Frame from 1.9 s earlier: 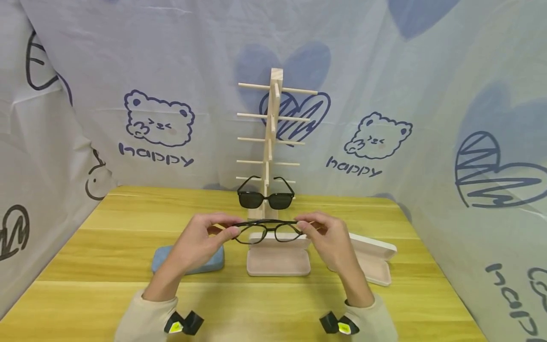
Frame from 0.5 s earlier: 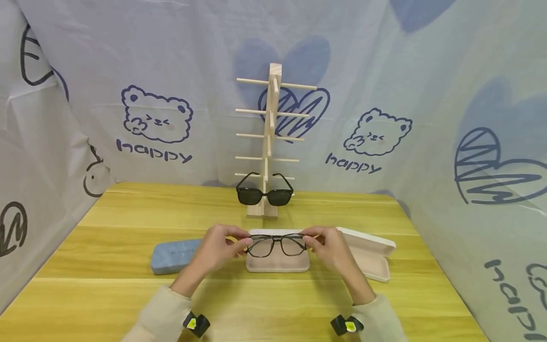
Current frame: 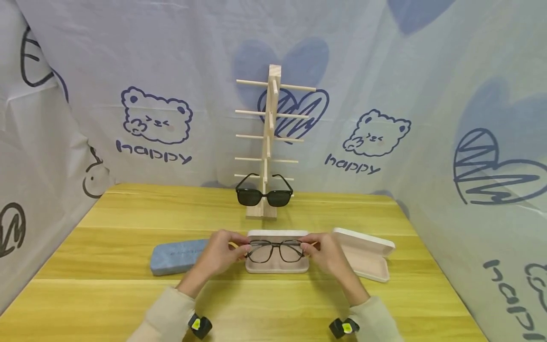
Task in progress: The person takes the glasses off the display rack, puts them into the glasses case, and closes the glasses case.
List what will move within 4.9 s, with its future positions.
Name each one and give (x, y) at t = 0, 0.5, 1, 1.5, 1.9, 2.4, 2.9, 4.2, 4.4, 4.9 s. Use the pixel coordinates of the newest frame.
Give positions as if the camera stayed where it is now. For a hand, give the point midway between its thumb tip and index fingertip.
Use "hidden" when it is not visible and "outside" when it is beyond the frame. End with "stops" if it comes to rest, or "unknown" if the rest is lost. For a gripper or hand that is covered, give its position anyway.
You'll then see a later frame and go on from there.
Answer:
left hand: (251, 241) (251, 245) (253, 248) (253, 249) (253, 249) (253, 249) (253, 248) (247, 243) (246, 229) (255, 225)
right hand: (297, 239) (298, 243) (299, 246) (298, 248) (298, 248) (299, 249) (299, 249) (304, 246) (308, 238) (300, 229)

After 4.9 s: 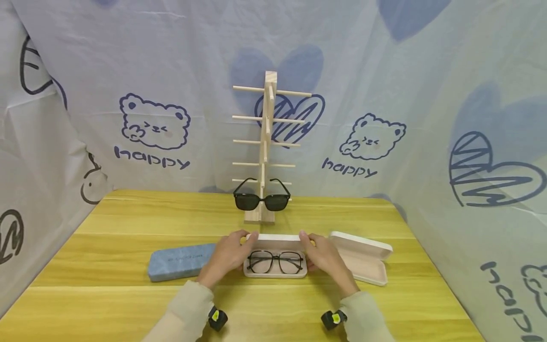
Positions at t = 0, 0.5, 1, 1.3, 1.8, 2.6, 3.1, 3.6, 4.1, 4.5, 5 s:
left hand: (253, 229) (253, 232) (254, 234) (254, 235) (256, 238) (256, 244) (256, 246) (256, 246) (254, 256) (253, 255) (250, 254)
right hand: (298, 232) (297, 233) (297, 235) (297, 237) (296, 240) (297, 245) (297, 246) (297, 248) (299, 255) stops

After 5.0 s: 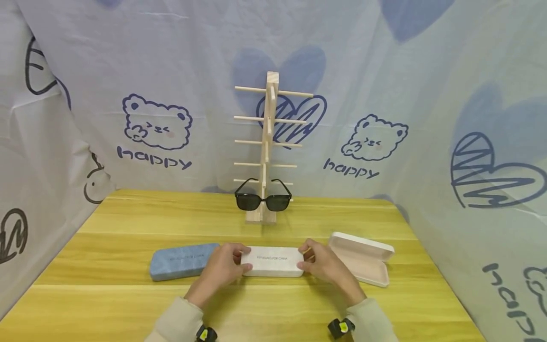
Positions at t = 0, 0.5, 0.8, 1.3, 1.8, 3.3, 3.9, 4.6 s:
black sunglasses: (263, 201) (263, 201) (263, 201) (263, 201) (264, 201) (266, 229) (265, 240) (266, 242)
left hand: (251, 254) (235, 214) (232, 192) (240, 186) (242, 189) (243, 216) (240, 225) (240, 226)
right hand: (296, 255) (300, 223) (293, 201) (284, 191) (285, 192) (288, 213) (286, 221) (287, 225)

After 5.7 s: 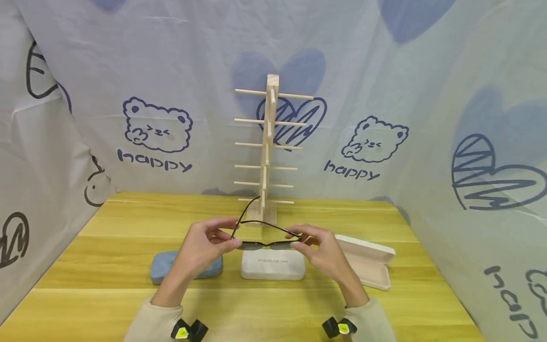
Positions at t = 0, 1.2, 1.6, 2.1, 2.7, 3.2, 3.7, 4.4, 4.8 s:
black sunglasses: (267, 244) (267, 244) (267, 245) (266, 245) (265, 247) (265, 249) (265, 249) (277, 247) (283, 247)
left hand: (240, 228) (241, 229) (243, 232) (246, 235) (245, 237) (245, 237) (244, 236) (252, 235) (256, 235)
right hand: (286, 234) (284, 237) (285, 237) (287, 235) (286, 236) (285, 237) (285, 236) (296, 234) (302, 235)

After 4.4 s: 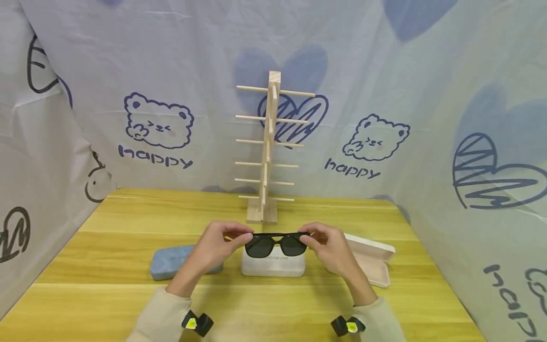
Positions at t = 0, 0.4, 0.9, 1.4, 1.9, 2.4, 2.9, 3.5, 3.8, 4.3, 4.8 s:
black sunglasses: (277, 244) (283, 245) (297, 246) (315, 249) (336, 253) (348, 259) (355, 260) (358, 261) stops
left hand: (252, 232) (257, 232) (270, 233) (285, 235) (304, 238) (315, 242) (323, 243) (327, 246) (327, 246) (325, 246) (325, 252)
right hand: (296, 232) (302, 232) (316, 235) (334, 239) (353, 243) (364, 247) (370, 250) (373, 253) (373, 254) (374, 257) (374, 260)

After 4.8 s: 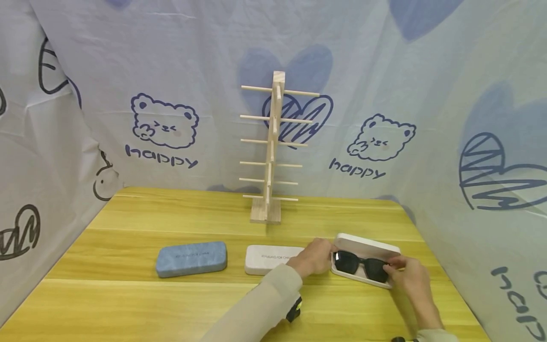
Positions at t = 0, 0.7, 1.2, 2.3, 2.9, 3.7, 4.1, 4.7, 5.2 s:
left hand: (329, 253) (332, 227) (338, 228) (338, 240) (338, 246) (337, 248) (337, 248) (337, 249) (335, 256)
right hand: (379, 261) (394, 252) (389, 240) (382, 248) (383, 252) (383, 255) (382, 255) (382, 256) (380, 265)

